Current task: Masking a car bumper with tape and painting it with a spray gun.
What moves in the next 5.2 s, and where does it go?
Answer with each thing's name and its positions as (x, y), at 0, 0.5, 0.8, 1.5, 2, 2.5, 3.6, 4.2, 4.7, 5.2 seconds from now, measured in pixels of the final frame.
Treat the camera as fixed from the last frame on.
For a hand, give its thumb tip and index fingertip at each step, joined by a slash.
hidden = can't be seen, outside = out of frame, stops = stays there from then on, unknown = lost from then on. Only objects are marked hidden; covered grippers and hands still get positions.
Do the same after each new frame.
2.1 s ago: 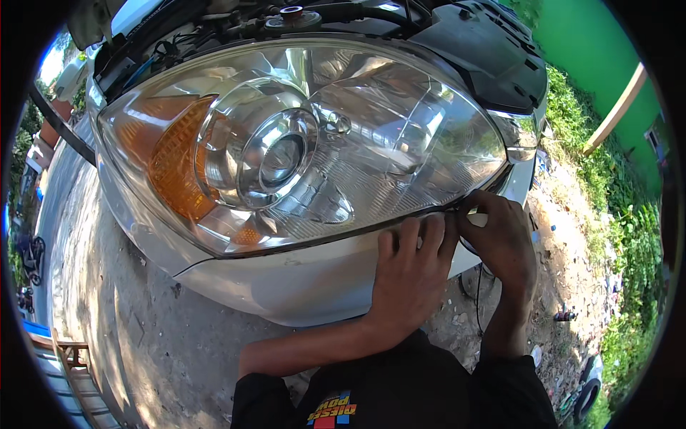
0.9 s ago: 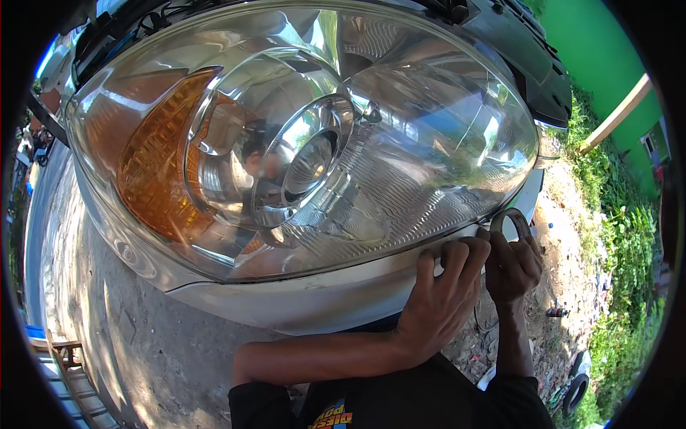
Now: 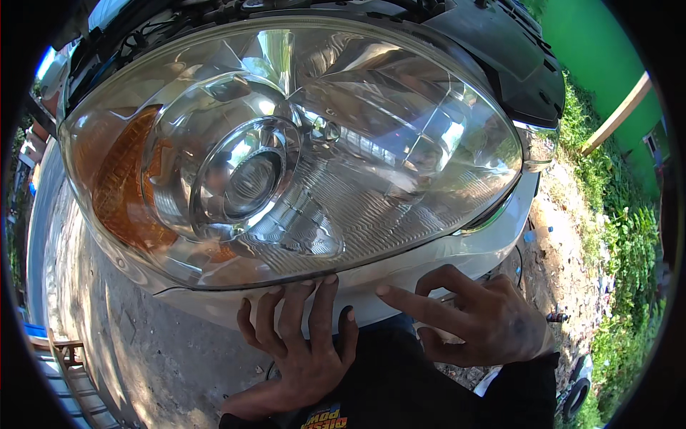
roll of cream masking tape: hidden hidden hidden hidden hidden (396, 358) (324, 373) (403, 354) (441, 387) (501, 296)
left hand: (340, 317)/(322, 282) (336, 307)/(327, 279) (326, 314)/(326, 283) (261, 320)/(244, 295) (352, 374)/(347, 356) (394, 362)/(381, 347) (286, 374)/(278, 363) (209, 379)/(207, 365) (147, 325)/(154, 318) (155, 304)/(157, 296)
right hand: (431, 333)/(390, 292) (396, 324)/(357, 285) (402, 322)/(366, 278) (446, 308)/(415, 251) (457, 330)/(447, 294) (392, 340)/(377, 330) (334, 413)/(329, 387) (390, 399)/(424, 384) (440, 416)/(460, 399) (475, 304)/(502, 287)

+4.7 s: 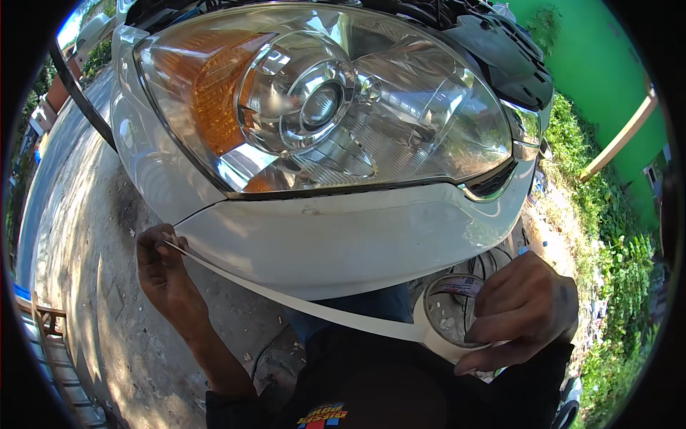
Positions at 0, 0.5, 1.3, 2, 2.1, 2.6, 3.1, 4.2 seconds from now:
roll of cream masking tape: (454, 315) (498, 234) (505, 204) (509, 201) (503, 200) (516, 201) (497, 211) (496, 198)
left hand: (164, 242)/(172, 241) (180, 224)/(181, 221) (215, 192)/(203, 187) (225, 189)/(210, 183) (222, 192)/(207, 187) (237, 187)/(224, 185) (202, 198)/(188, 187) (204, 202)/(189, 198)
right hand: (456, 349)/(474, 327) (477, 240)/(498, 228) (483, 205)/(483, 202) (489, 198)/(488, 193) (483, 195)/(483, 193) (497, 198)/(497, 196) (470, 204)/(471, 193) (471, 190)/(474, 183)

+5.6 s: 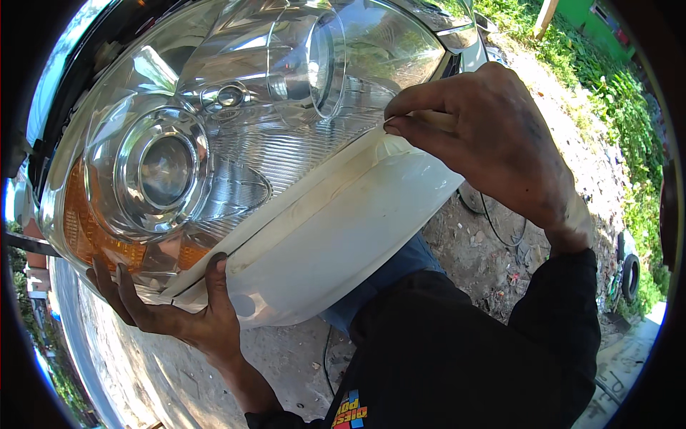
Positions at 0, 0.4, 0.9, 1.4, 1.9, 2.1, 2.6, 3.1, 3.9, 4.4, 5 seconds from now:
roll of cream masking tape: (437, 121) (490, 156) (417, 117) (403, 125) (409, 125) (421, 118) (418, 119) (405, 119) hidden hidden (406, 132)
left hand: (211, 253)/(118, 267) (199, 256)/(105, 265) (201, 254)/(104, 261) (231, 231)/(124, 222) (251, 214)/(144, 183) (267, 206)/(164, 159) (262, 196)/(175, 133) (305, 170)/(248, 94) (348, 136)/(306, 36) (335, 132)/(310, 29) (286, 195)/(182, 133)
right hand: (402, 125)/(405, 111) (434, 166)/(431, 155) (395, 121)/(403, 120) (406, 129)/(427, 134) (422, 139)/(425, 133) (431, 125)/(440, 119) (420, 127)/(430, 112) (411, 119)/(420, 115) (420, 132)/(419, 120) (400, 137)/(399, 122) (387, 136)/(400, 125)

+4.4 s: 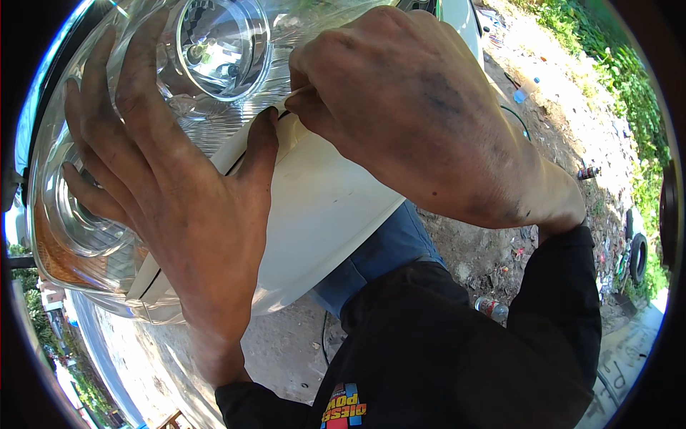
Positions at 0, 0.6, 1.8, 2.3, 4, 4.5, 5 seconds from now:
roll of cream masking tape: hidden (344, 100) (384, 72) (383, 81) (434, 115) (482, 194) (461, 206)
left hand: (259, 115)/(164, 20) (211, 197)/(86, 168) (137, 303)/(101, 316) (268, 344)/(272, 322) (341, 97)/(318, 59) (414, 312)/(414, 311) (275, 283)/(234, 263)
right hand: (331, 108)/(332, 89) (318, 109)/(338, 93) (345, 85)/(365, 65) (349, 85)/(359, 62) (402, 98)/(390, 73) (502, 158)/(501, 150) (351, 255)/(274, 211)

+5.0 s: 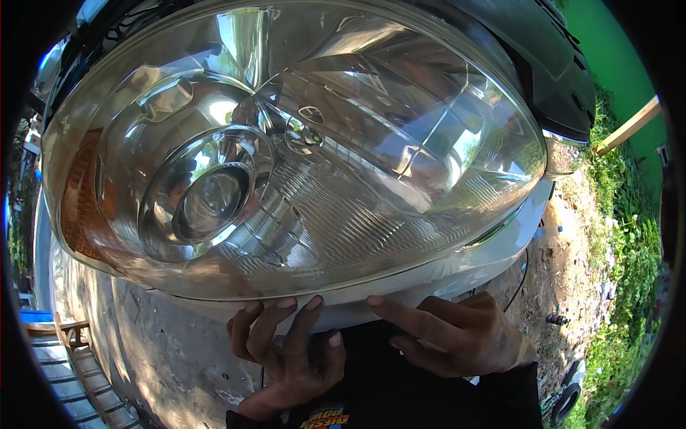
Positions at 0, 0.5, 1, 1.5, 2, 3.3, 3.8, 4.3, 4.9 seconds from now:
roll of cream masking tape: (468, 329) (449, 340) (419, 356) (419, 355) (389, 398) (420, 413) (516, 317) (552, 304) (498, 314)
left hand: (331, 338)/(302, 307) (335, 319)/(331, 296) (336, 332)/(334, 315) (405, 363)/(380, 351) (352, 383)/(354, 381) (243, 417)/(233, 391) (372, 293)/(351, 297) (384, 279)/(365, 271) (195, 324)/(170, 314)
right hand: (403, 345)/(381, 302) (399, 327)/(377, 285) (406, 342)/(395, 313) (444, 348)/(426, 330) (432, 425)/(403, 406) outside (500, 315)/(501, 299) (531, 295)/(539, 286) (466, 345)/(470, 304)

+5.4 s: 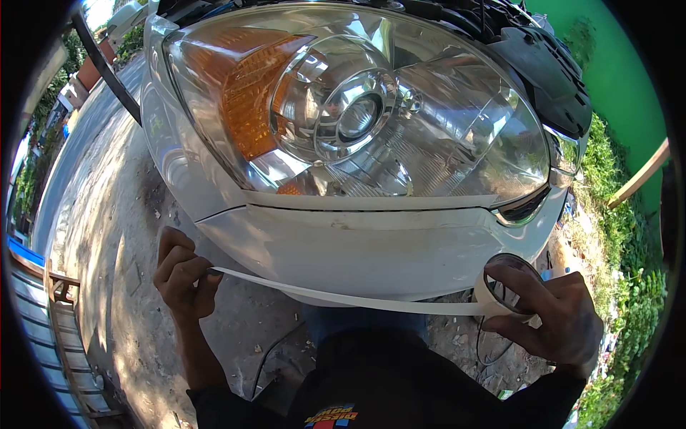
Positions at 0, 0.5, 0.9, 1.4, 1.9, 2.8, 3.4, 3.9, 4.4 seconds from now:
roll of cream masking tape: (508, 289) (519, 279) (540, 292) (561, 229) (543, 219) (538, 205) (531, 201) (527, 198) (527, 215)
left hand: (222, 266)/(205, 263) (198, 240)/(185, 241) (198, 212)/(190, 221) (235, 184)/(223, 191) (223, 181)/(215, 189) (238, 182)/(223, 188) (206, 172)/(188, 182) (453, 200)/(475, 157) (501, 182)/(535, 133)
right hand: (491, 327)/(499, 271) (499, 290)/(511, 281) (525, 319)/(538, 310) (544, 226)/(547, 212) (526, 211)/(534, 204) (525, 196)/(531, 190) (517, 192)/(525, 189) (518, 190)/(527, 187) (521, 195)/(521, 186)

